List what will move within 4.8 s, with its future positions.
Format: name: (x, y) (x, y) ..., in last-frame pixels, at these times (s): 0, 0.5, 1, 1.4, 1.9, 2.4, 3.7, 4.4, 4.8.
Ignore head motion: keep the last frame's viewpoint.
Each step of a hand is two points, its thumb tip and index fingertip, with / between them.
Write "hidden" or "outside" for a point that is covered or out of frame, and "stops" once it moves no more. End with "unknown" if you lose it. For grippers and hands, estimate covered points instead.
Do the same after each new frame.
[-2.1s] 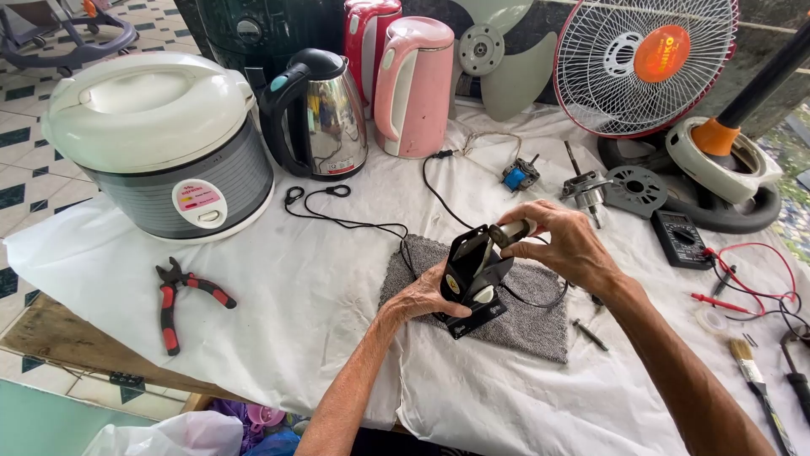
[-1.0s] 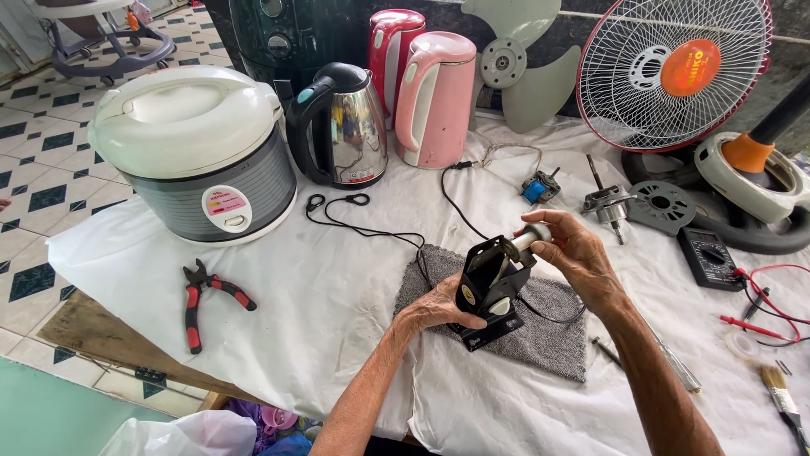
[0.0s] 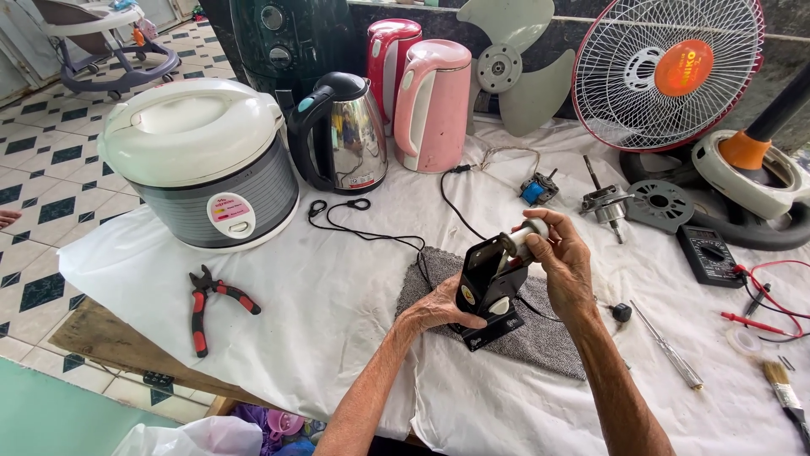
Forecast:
black metal device with white roller: (491, 285) (489, 288) (488, 287) (488, 288) (489, 292) (491, 289) (498, 285) (511, 283) (508, 286)
left hand: (485, 326)/(489, 266) (485, 326)/(490, 264) (483, 329)/(489, 268) (480, 328)/(488, 266) (482, 330)/(491, 260) (488, 324)/(489, 267) (499, 326)/(494, 282) (526, 332)/(490, 252) (518, 328)/(485, 257)
right hand: (532, 234)/(532, 211) (536, 236)/(534, 214) (537, 240)/(536, 213) (568, 235)/(541, 214) (761, 263)/(720, 203) (544, 249)/(542, 218) (528, 228)/(524, 207) (523, 219)/(500, 208) (544, 235)/(512, 220)

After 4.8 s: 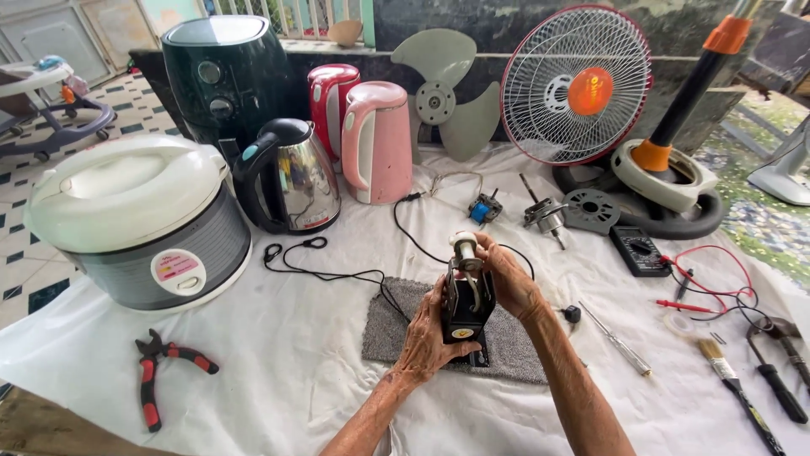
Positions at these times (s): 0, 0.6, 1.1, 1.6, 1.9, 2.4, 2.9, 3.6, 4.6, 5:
left hand: (481, 344)/(441, 279) (481, 341)/(441, 275) (480, 342)/(441, 277) (480, 342)/(440, 278) (480, 343)/(440, 279) (480, 343)/(441, 279) (478, 344)/(440, 278) (477, 341)/(443, 278) (473, 328)/(442, 272) (483, 326)/(455, 257)
right hand: (490, 251)/(461, 241) (491, 277)/(474, 264) (488, 281)/(473, 268) (489, 282)/(473, 269) (488, 283)/(471, 268) (486, 283)/(473, 270) (485, 286)/(473, 270) (506, 311)/(492, 258) (489, 312)/(485, 252) (494, 305)/(487, 256)

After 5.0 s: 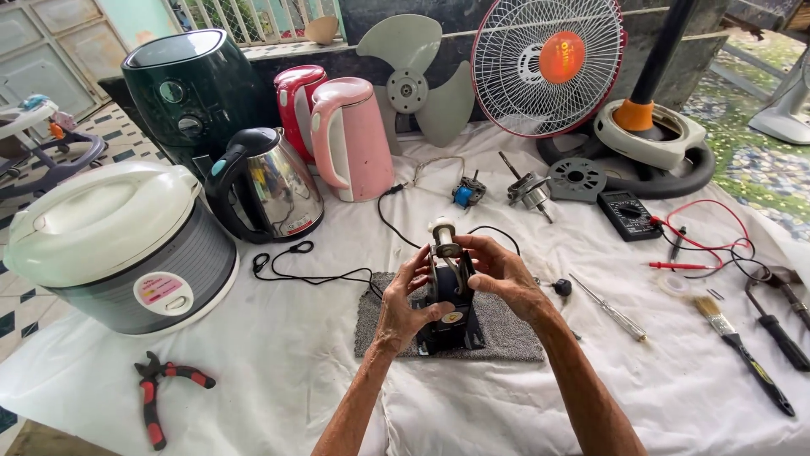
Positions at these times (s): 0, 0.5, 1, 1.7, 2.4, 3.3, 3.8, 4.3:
dark metal bolt: hidden hidden hidden hidden hidden hidden (551, 325) (511, 342)
left hand: (459, 309)/(427, 245) (487, 300)/(432, 253) (481, 305)/(439, 259) (474, 293)/(437, 260) (464, 298)/(428, 261) (468, 301)/(435, 264) (468, 298)/(435, 264) (503, 347)/(508, 332)
right hand: (464, 288)/(455, 241) (491, 253)/(463, 231) (490, 257)/(468, 237) (491, 278)/(492, 240) (459, 293)/(460, 282) (487, 294)/(484, 268) (559, 332)/(563, 331) (520, 349)/(517, 339)

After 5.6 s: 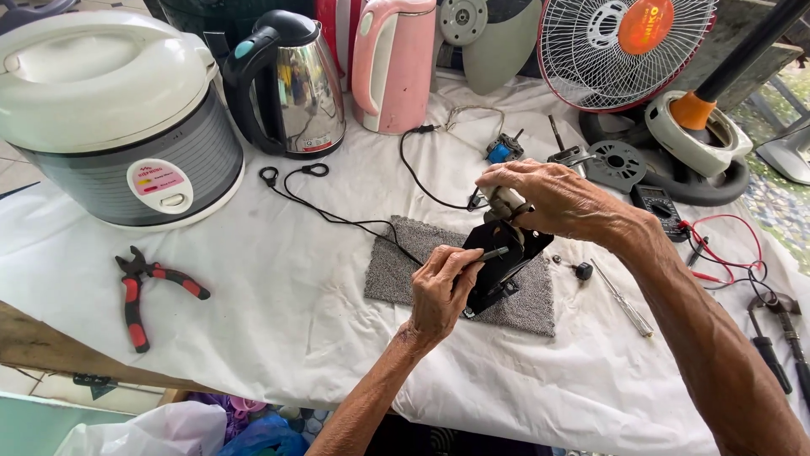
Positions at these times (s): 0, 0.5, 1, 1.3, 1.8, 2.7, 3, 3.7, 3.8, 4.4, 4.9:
black metal device with white roller: (505, 251) (504, 250) (504, 250) (508, 250) (515, 262) (517, 274) (518, 272) (517, 273) (523, 271) (532, 267) (545, 266)
dark metal bolt: (492, 255) (489, 253) (496, 254) (499, 254) stops
left hand: (481, 259)/(483, 251) (478, 260)/(479, 252) (488, 261)/(485, 256) (487, 260)/(487, 261) (501, 266)/(502, 259) (498, 255)/(499, 272) (498, 257)/(489, 264) (491, 257)/(495, 255) (496, 266)/(497, 255) (492, 263)/(491, 269) (497, 267)/(493, 263)
right hand: (521, 222)/(485, 183) (517, 225)/(487, 180) (518, 228)/(485, 184) (517, 228)/(487, 182) (525, 217)/(490, 185) (528, 212)/(490, 189) (526, 207)/(493, 188) (514, 220)/(490, 183) (531, 231)/(500, 182) (533, 211)/(516, 174) (543, 212)/(528, 175)

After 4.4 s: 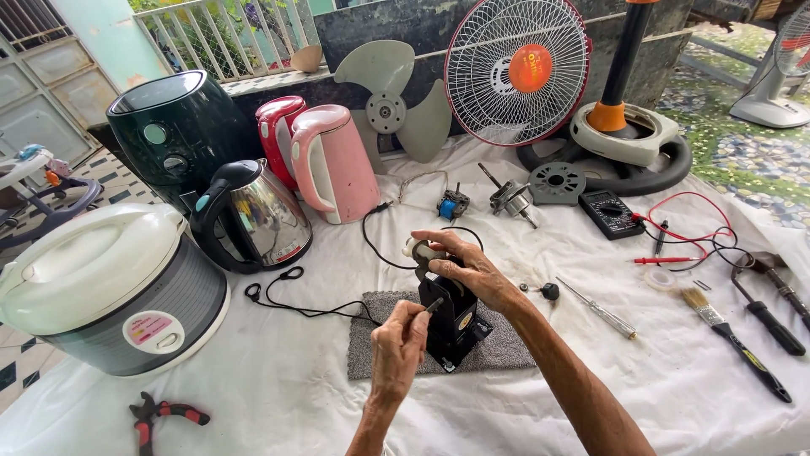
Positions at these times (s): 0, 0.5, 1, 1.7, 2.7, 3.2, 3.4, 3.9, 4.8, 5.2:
dark metal bolt: (433, 307) (433, 308) (435, 304) (437, 308) (430, 316) (433, 320) (426, 322) (426, 324) (432, 321) (433, 317)
left hand: (426, 315)/(428, 321) (429, 318)/(426, 316) (428, 311)/(431, 317) (426, 317)/(428, 324) (422, 326)/(424, 329) (425, 330)/(425, 331) (419, 334)/(418, 334) (420, 335)/(418, 337) (425, 332)/(425, 337) (423, 328)/(423, 336)
right hand: (430, 264)/(411, 237) (436, 263)/(420, 234) (454, 266)/(441, 237) (452, 310)/(457, 307) (452, 316)/(457, 318) stops

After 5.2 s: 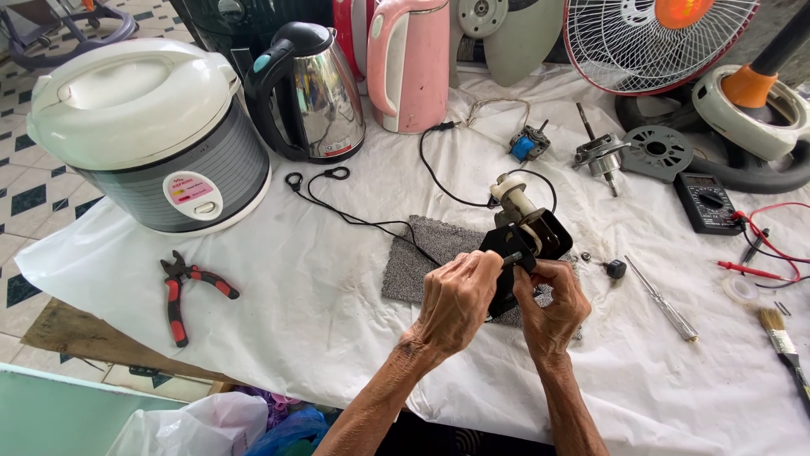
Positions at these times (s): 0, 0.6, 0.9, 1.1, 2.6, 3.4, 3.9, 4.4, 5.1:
left hand: (495, 268)/(493, 276) (503, 261)/(499, 265) (512, 260)/(506, 261) (511, 254)/(505, 263) (510, 252)/(511, 224) (519, 255)/(516, 224) (519, 253)/(513, 226) (517, 254)/(506, 224) (514, 248)/(514, 220)
right hand: (519, 265)/(528, 267) (521, 264)/(530, 267) (520, 263)/(528, 267) (519, 266)/(529, 271) (536, 267)/(536, 263) (545, 234)/(549, 218) (565, 238)/(550, 233) (545, 240)/(551, 231) (549, 242)/(552, 233)

